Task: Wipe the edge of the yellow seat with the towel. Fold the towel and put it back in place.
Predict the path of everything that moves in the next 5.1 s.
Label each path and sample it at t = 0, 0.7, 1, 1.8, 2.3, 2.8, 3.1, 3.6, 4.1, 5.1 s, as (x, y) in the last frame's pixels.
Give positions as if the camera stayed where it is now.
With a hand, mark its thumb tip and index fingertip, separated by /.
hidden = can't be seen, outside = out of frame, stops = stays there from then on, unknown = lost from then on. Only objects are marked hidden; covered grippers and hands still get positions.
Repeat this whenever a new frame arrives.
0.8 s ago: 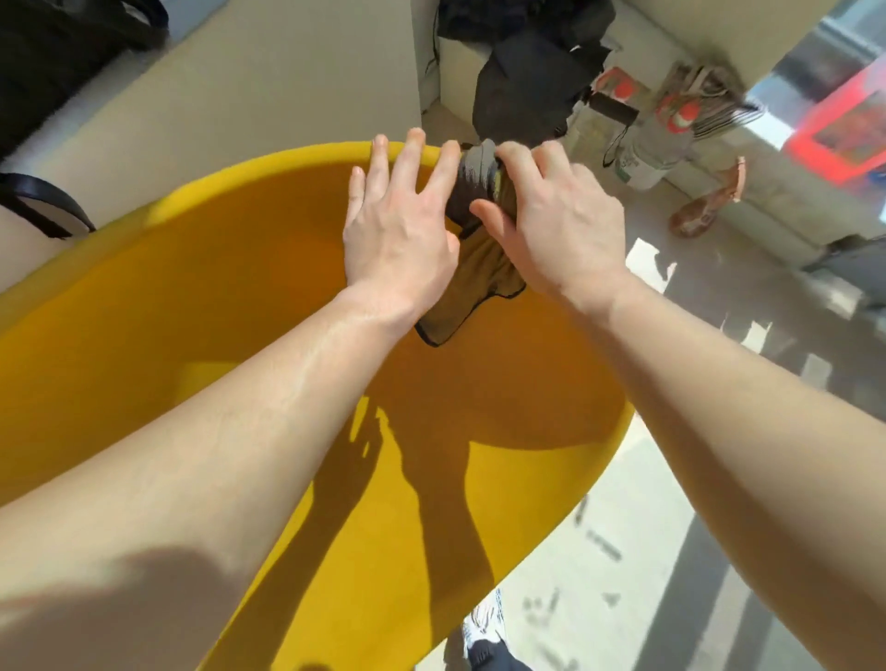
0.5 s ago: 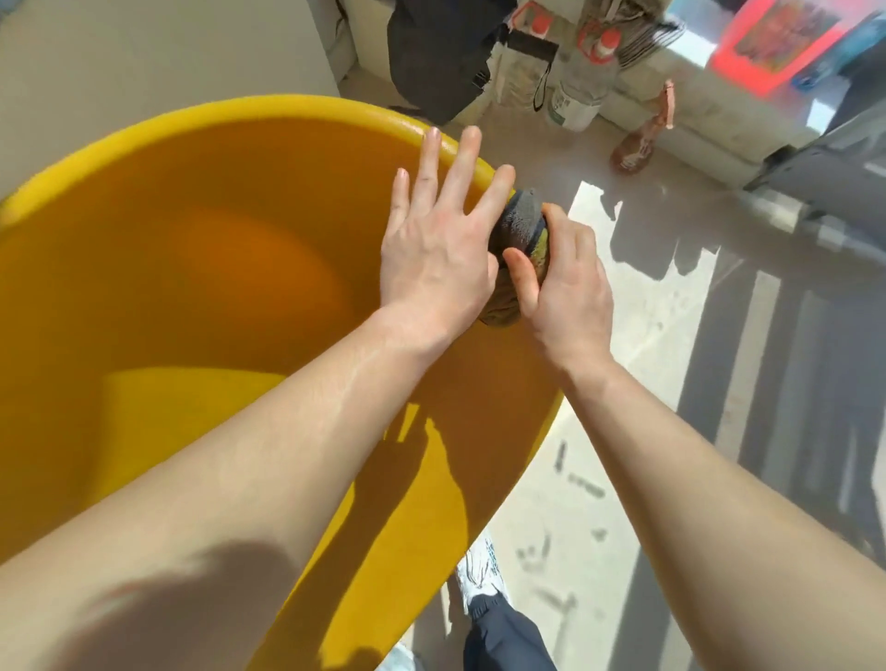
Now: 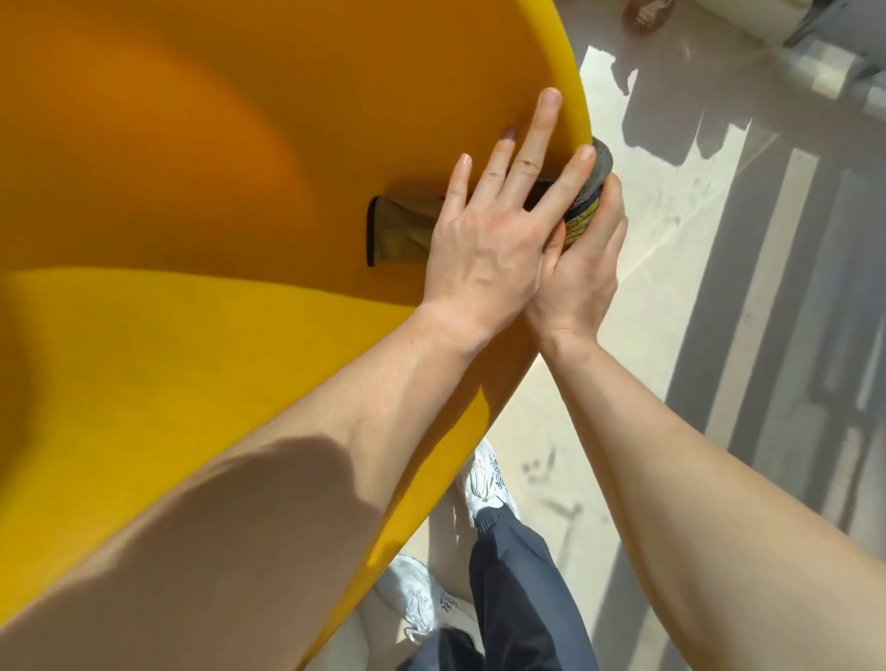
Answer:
olive and gray towel: (561, 214) (369, 460) (247, 604) hidden hidden hidden hidden hidden hidden hidden
left hand: (554, 219)/(578, 147) (365, 528)/(402, 477) (257, 669)/(274, 641) unknown
right hand: (557, 211)/(604, 173) (418, 493)/(455, 488) (275, 644)/outside unknown

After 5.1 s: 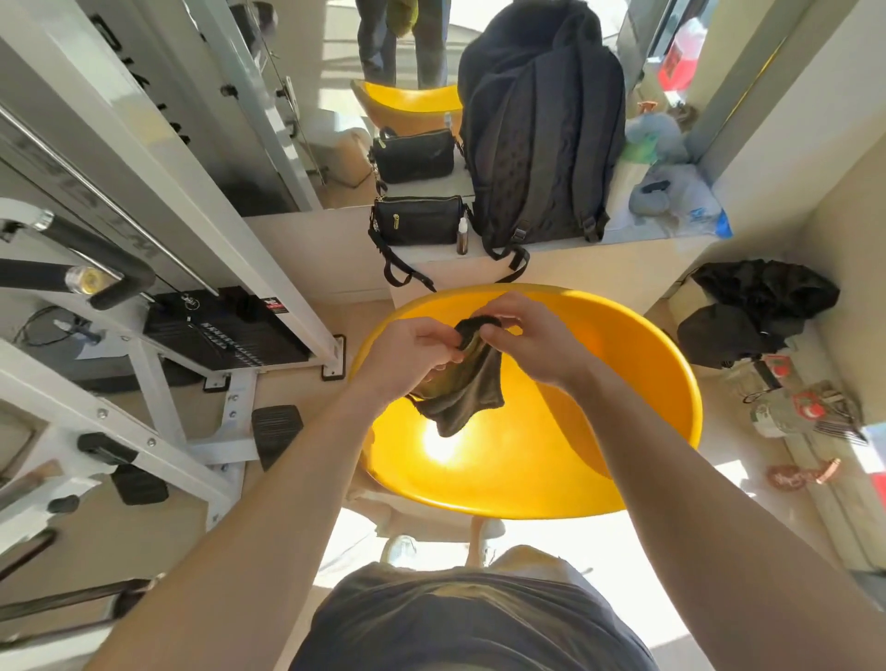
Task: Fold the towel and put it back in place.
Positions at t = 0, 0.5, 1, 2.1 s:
olive and gray towel: (464, 380) (503, 346) (473, 352) (486, 449)
left hand: (454, 351)/(464, 339) (436, 403)/(419, 400) (408, 320)/(396, 294) (445, 446)/(432, 433)
right hand: (482, 326)/(468, 323) (551, 244)/(535, 251) (563, 297)/(559, 293) (521, 453)/(543, 448)

